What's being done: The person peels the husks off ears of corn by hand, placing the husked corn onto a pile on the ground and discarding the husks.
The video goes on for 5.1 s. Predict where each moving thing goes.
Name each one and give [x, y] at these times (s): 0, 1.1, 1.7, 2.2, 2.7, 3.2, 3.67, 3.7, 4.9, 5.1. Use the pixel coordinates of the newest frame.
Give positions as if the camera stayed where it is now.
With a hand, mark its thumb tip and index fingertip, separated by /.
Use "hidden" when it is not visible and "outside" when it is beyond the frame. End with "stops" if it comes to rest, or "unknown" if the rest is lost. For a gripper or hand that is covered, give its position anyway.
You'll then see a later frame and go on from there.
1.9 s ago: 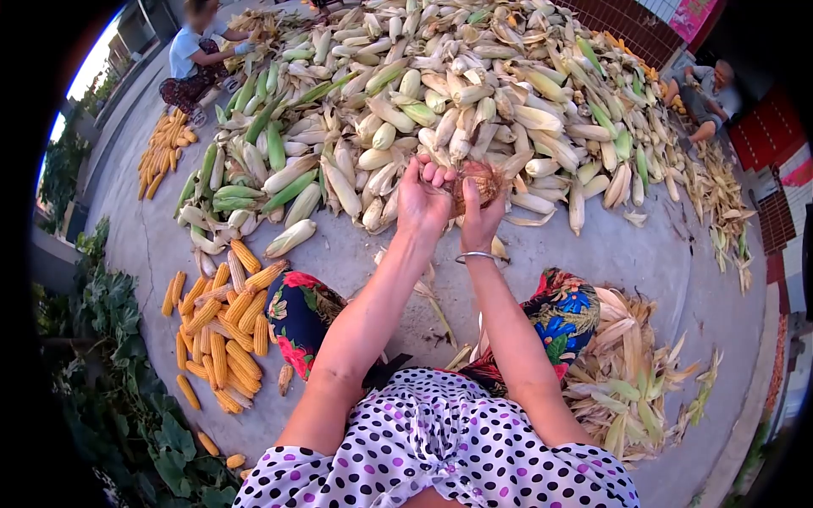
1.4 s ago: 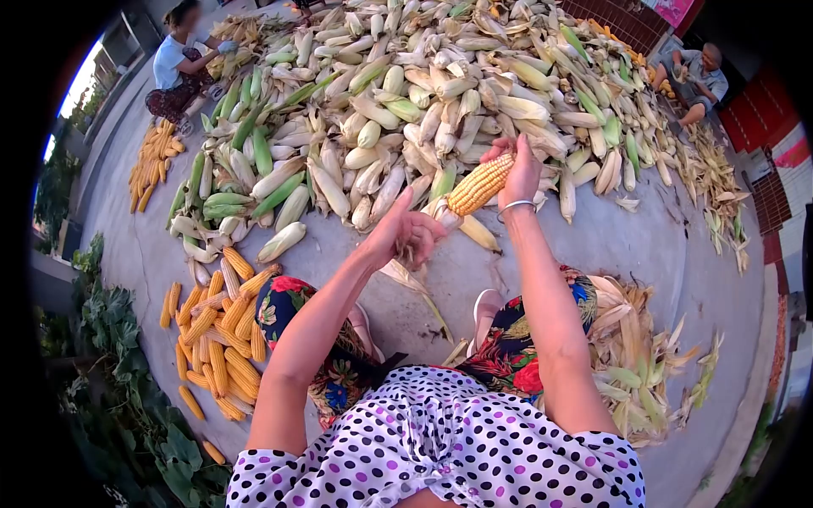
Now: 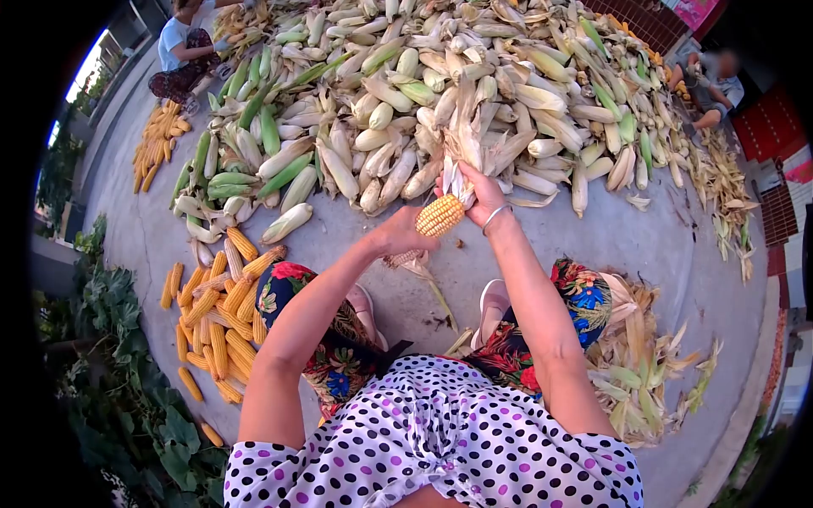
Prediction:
ear of yellow corn: [440, 216] [230, 227] [241, 244] stops
ear of yellow corn: [490, 219] [490, 219] [480, 200] [477, 159] [420, 152] [406, 148] [402, 128] [401, 127] [413, 134] [422, 125]
bunch of dry corn husks: [462, 142] [606, 282] [606, 270] hidden hidden hidden hidden hidden hidden hidden
left hand: [436, 247]/[434, 231] [241, 235]/[230, 228] [365, 206]/[363, 201] [457, 191]/[456, 166] [403, 110]/[419, 106] [392, 117]/[404, 123] [384, 109]/[401, 102] [383, 108]/[402, 101] [382, 122]/[382, 119] [392, 117]/[394, 114]
right hand: [463, 161]/[453, 167] [603, 275]/[607, 266] [485, 243]/[489, 248] [481, 178]/[495, 191] [429, 159]/[434, 137] [410, 189]/[434, 165] [409, 173]/[432, 145] [408, 173]/[431, 144] [406, 163]/[425, 136] [421, 139]/[430, 117]

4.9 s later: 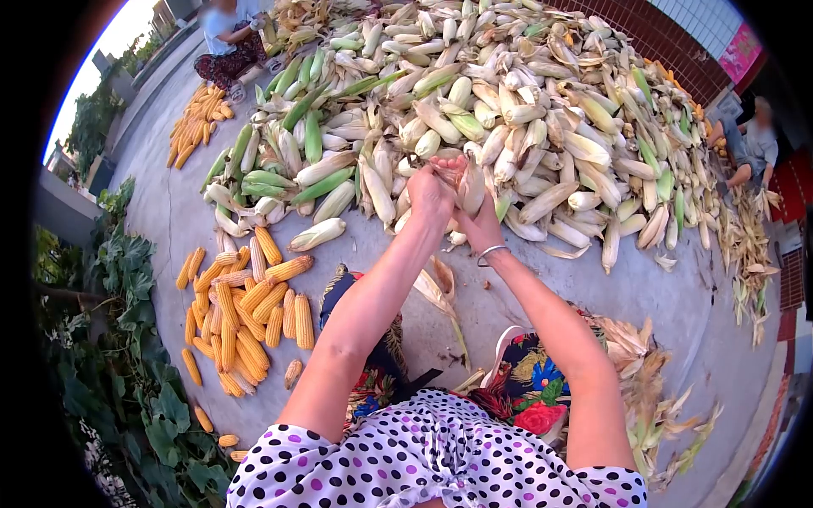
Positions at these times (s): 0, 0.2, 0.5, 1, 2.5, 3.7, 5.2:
ear of yellow corn: [470, 188] [480, 186] [491, 202] [572, 212] [480, 250] [445, 225] hidden
bunch of dry corn husks: hidden hidden hidden hidden [501, 174] [569, 165] hidden
left hand: [435, 161]/[436, 159] [447, 159]/[450, 157] [461, 166]/[467, 166] [492, 254]/[502, 274] [502, 240]/[499, 246] [466, 230]/[454, 220] [430, 167]/[430, 188]
right hand: [454, 209]/[476, 182] [474, 191]/[486, 167] [503, 163]/[504, 172] [617, 174]/[595, 180] [506, 183]/[496, 187] [567, 175]/[567, 189] [500, 181]/[495, 192]

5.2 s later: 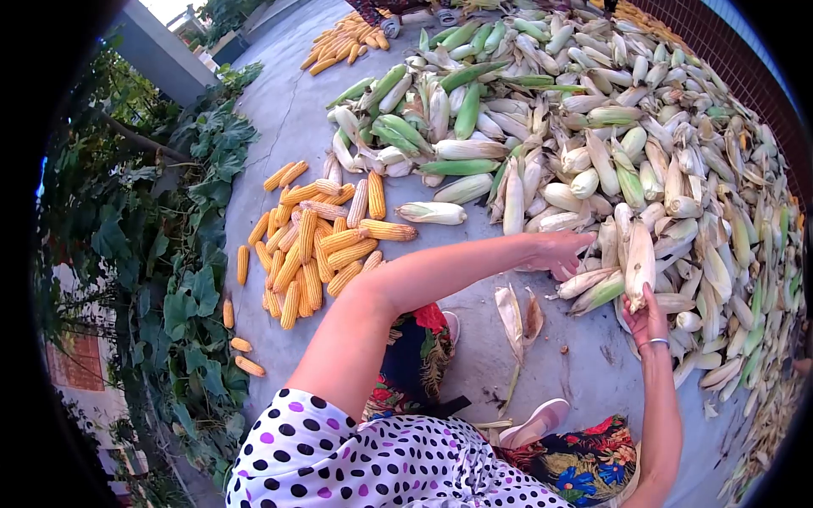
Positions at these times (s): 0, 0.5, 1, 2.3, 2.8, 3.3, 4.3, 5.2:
large ear of yellow corn: [639, 264] [594, 279] [586, 276] [657, 346] [680, 373] [682, 394] [660, 320] [657, 320]
left hand: [595, 234]/[578, 248] [585, 197]/[590, 205] [578, 196]/[590, 204] [620, 363]/[594, 378] [572, 399]/[575, 390] [673, 346]/[657, 384] [671, 283]/[675, 306] [678, 313]/[661, 283]
right hand: [646, 284]/[634, 288] [582, 353]/[594, 334] [567, 358]/[593, 335] [714, 315]/[701, 308] [736, 364]/[718, 352] [729, 381]/[710, 384] [653, 367]/[633, 358] [616, 376]/[603, 395]

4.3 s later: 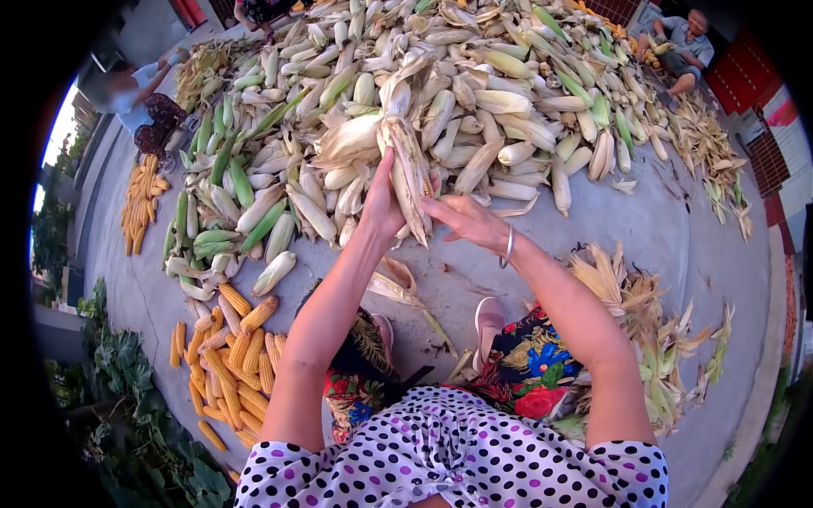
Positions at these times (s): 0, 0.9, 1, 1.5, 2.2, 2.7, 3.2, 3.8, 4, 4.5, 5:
large ear of yellow corn: [408, 175] [399, 178] [397, 174] [434, 243] [435, 241] [422, 242] [446, 236] [445, 228] [437, 228] [433, 242] [417, 236]
bunch of brownish corn husks: hidden hidden hidden [502, 186] [458, 133] [467, 120] [503, 112] [498, 103] [521, 128] [488, 179] [477, 188]
left hand: [386, 149]/[419, 155] [398, 158]/[386, 156] [401, 157]/[381, 154] [457, 240]/[453, 225] [455, 237]/[450, 231] [437, 254]/[440, 243] [460, 233]/[466, 229] [441, 197]/[474, 203] [444, 214]/[454, 207] [455, 242]/[451, 220] [434, 242]/[420, 219]
right hand: [425, 204]/[428, 216] [419, 239]/[431, 261] [422, 227]/[429, 252] [546, 141]/[539, 148] [444, 173]/[438, 173] [461, 151]/[446, 162] [487, 126]/[472, 136] [512, 106]/[503, 122] [542, 114]/[531, 129] [475, 191]/[469, 203] [461, 216]/[464, 224]

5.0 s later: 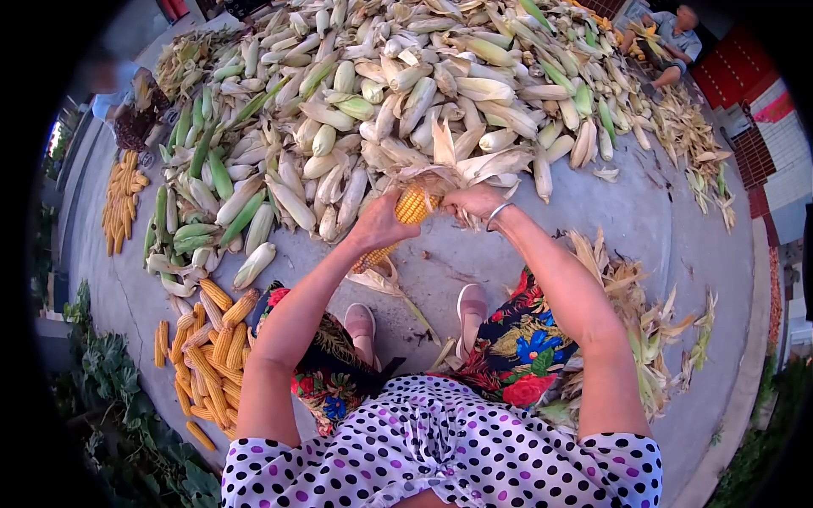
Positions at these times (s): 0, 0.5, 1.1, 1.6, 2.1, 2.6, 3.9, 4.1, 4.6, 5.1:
large ear of yellow corn: [398, 222] [404, 223] [406, 221] [373, 212] [379, 206] [369, 213] hidden hidden hidden hidden
bunch of brownish corn husks: [460, 171] [461, 145] [483, 132] [595, 256] [575, 259] [575, 259] hidden hidden hidden hidden
strip of corn husk: hidden hidden hidden hidden hidden [387, 172] [565, 258] hidden hidden hidden
left hand: [416, 228]/[401, 205] [428, 216]/[418, 198] [415, 193]/[437, 209] [366, 178]/[393, 183] [374, 172]/[397, 175] [360, 181]/[383, 183] [255, 271]/[249, 272] [306, 222]/[300, 226] [346, 228]/[337, 229] [363, 185]/[362, 191]
right hand: [442, 202]/[445, 209] [452, 170]/[450, 181] [466, 138]/[458, 141] [596, 263]/[600, 242] [392, 249]/[423, 253] [407, 206]/[409, 218] [566, 241]/[569, 236] [465, 220]/[464, 214] [443, 222]/[441, 222] [446, 228]/[444, 227]

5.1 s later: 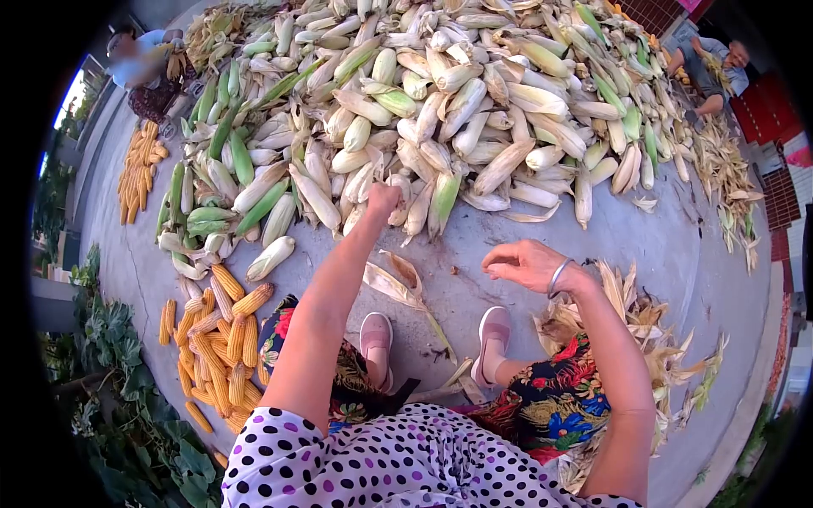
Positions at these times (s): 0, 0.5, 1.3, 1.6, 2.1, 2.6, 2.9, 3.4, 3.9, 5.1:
ear of pale corn: [396, 199] [477, 234] [468, 199] [497, 190] [575, 229] [665, 289] [683, 329] [682, 345] [672, 333] [653, 343]
left hand: [397, 192]/[395, 198] [445, 226]/[417, 234] [433, 165]/[445, 155] [454, 177]/[457, 164] [529, 248]/[525, 261] [632, 337]/[615, 351] [659, 331]/[648, 338] [690, 361]/[675, 377] [712, 348]/[701, 359] [671, 395]/[679, 380]
right hand: [494, 272]/[490, 267] [496, 276]/[509, 217] [474, 256]/[514, 217] [499, 221]/[523, 174] [623, 194]/[608, 198] [708, 282]/[694, 279] [725, 352]/[718, 339] [722, 376]/[708, 367] [714, 367]/[705, 359] [699, 343]/[694, 339]

